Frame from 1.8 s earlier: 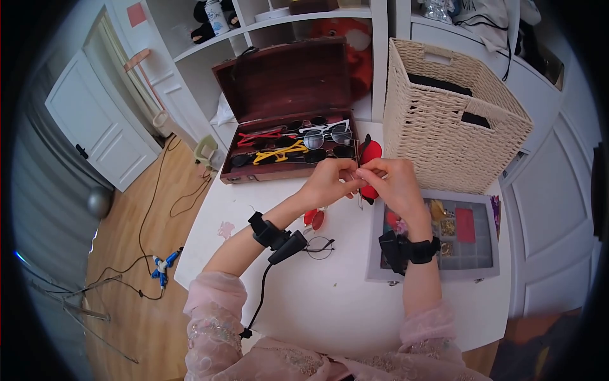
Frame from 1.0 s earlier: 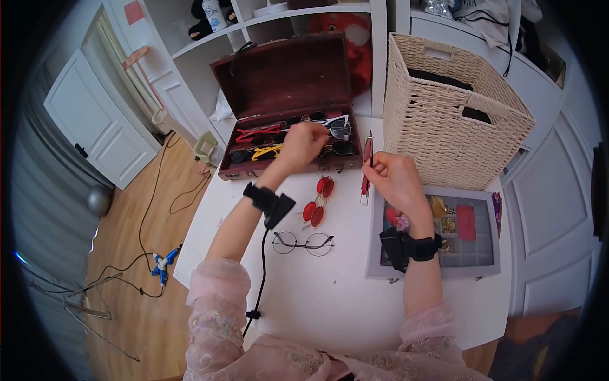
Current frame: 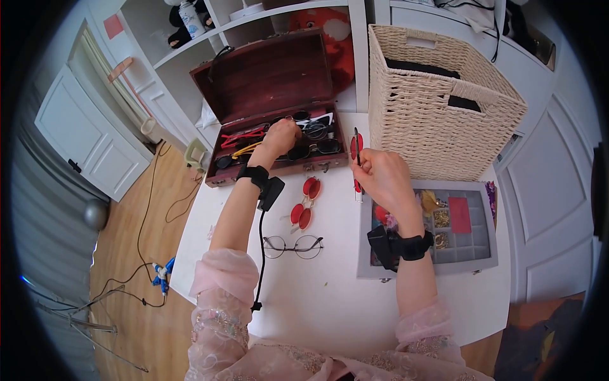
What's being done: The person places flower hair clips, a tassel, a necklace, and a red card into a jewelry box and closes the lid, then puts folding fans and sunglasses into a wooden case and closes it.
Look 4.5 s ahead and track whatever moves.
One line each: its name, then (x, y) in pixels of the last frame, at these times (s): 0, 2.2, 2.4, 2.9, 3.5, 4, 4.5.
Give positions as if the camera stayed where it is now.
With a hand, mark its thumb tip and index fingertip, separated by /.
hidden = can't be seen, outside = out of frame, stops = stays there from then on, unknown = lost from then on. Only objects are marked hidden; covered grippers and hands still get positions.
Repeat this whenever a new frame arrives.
white-framed sunglasses: (310, 122) (307, 123) (307, 123) (308, 123) (308, 122) (303, 124) (298, 126)
left hand: (292, 137)/(298, 135) (317, 130)/(317, 126) (313, 128)/(314, 125) (307, 122)/(308, 124) (319, 131)/(321, 124) (325, 139)/(324, 123) (326, 146)/(326, 130)

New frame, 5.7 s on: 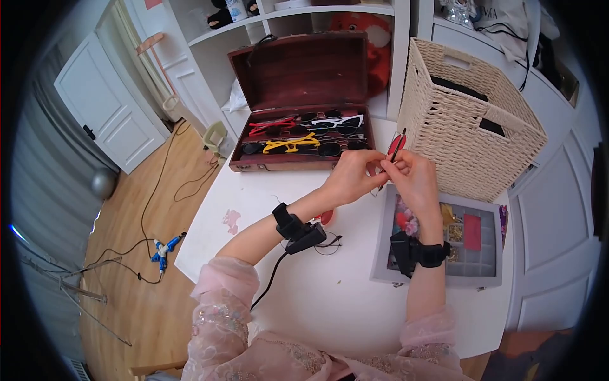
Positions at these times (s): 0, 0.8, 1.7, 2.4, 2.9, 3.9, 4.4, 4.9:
large red-lens sunglasses: (391, 160) (258, 117) (265, 139) (264, 138) (264, 136) (301, 131) stops
yellow-framed sunglasses: (291, 144) (291, 144) (291, 144) (291, 144) (291, 144) (291, 144) (303, 144) (276, 143)
left hand: (388, 174)/(385, 158) (260, 123)/(260, 118) (255, 141)/(258, 139) (252, 141)/(255, 141) (248, 138)/(251, 137) (295, 125)/(298, 120) (290, 145)/(290, 142) (264, 140)/(266, 139)

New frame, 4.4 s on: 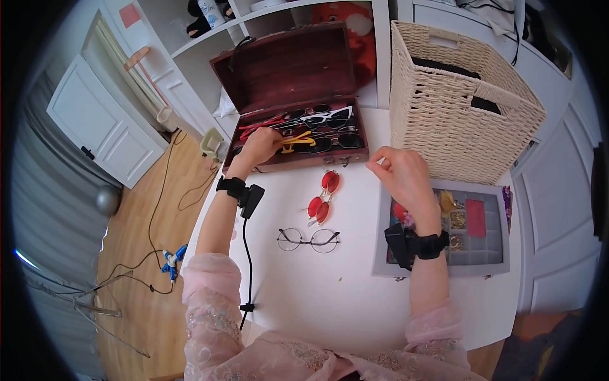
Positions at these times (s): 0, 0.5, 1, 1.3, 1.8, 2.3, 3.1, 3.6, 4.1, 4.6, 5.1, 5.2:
large red-lens sunglasses: (291, 132) (291, 132) (291, 132) (291, 134) (293, 136) (301, 140) (305, 141) (305, 141) hidden hidden hidden hidden
yellow-framed sunglasses: (289, 143) (264, 144) (256, 152) (256, 152) (256, 152) (256, 152) (256, 152) (256, 153) (286, 143) stops
left hand: (279, 145)/(280, 142) (253, 142)/(256, 141) (256, 138)/(263, 137) (281, 128)/(286, 121) (284, 122)/(286, 116) (289, 130)/(292, 127) (262, 126)/(268, 122) (253, 155)/(252, 153) (281, 142)/(283, 138) (276, 145)/(278, 141) (281, 140)/(277, 138) (293, 154)/(287, 153)

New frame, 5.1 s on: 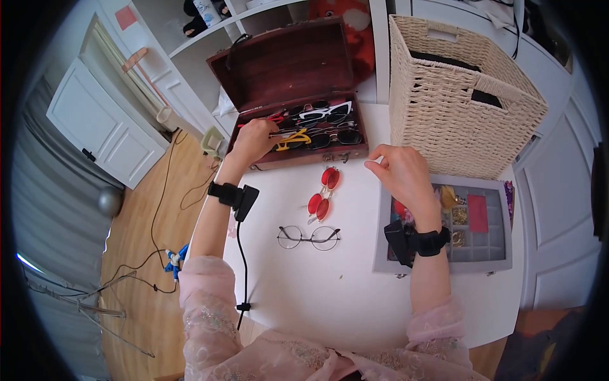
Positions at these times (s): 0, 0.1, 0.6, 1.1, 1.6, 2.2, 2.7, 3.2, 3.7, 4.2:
round clear eyeglasses: (308, 237) (308, 237) (308, 237) (307, 238) (304, 231) (279, 102) (288, 109) (281, 110) stops
left hand: (279, 137)/(276, 135) (292, 151)/(285, 150) (320, 195)/(310, 191) (302, 245)/(300, 236) (296, 235)/(295, 232) (278, 112)/(275, 109) (285, 113)/(283, 110) (277, 115)/(277, 113) (277, 117)/(277, 117) (256, 117)/(261, 114)

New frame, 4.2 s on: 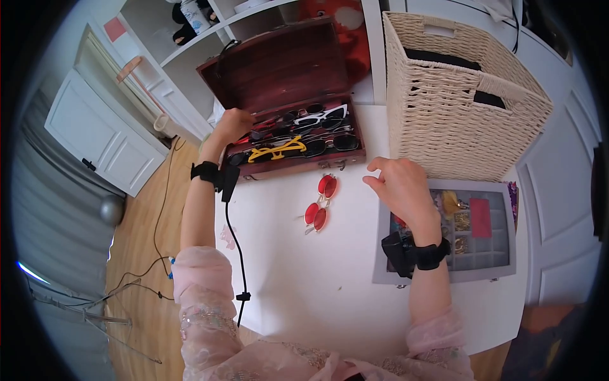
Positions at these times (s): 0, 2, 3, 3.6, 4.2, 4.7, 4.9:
red oval sunglasses: (317, 199) (285, 171) (320, 136) (320, 136) (303, 131) (303, 136) (302, 137)
left hand: (248, 126)/(254, 123) (282, 175)/(278, 171) (309, 134)/(310, 135) (312, 132)/(311, 134) (295, 127)/(292, 128) (295, 135)/(294, 135) (297, 136)/(295, 136)

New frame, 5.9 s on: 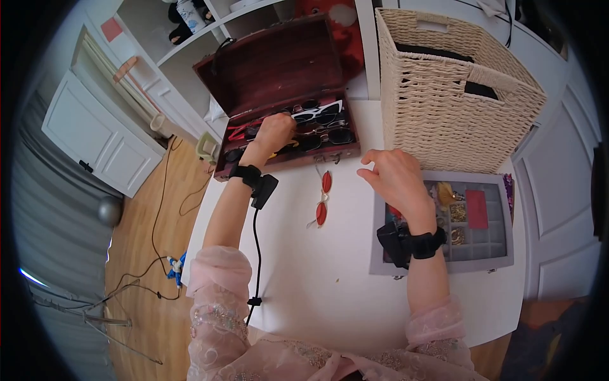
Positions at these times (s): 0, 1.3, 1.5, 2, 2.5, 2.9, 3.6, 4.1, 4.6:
narrow red sunglasses with gold frame: (324, 197) (324, 197) (323, 198) (316, 199) (320, 135) (322, 136) (318, 134) stops
left hand: (290, 132)/(290, 130) (322, 180)/(312, 178) (326, 199)/(316, 196) (318, 204)/(311, 201) (318, 140)/(315, 138) (316, 133)/(315, 134) (317, 134)/(313, 134) (288, 112)/(283, 112) (253, 79)/(246, 70)

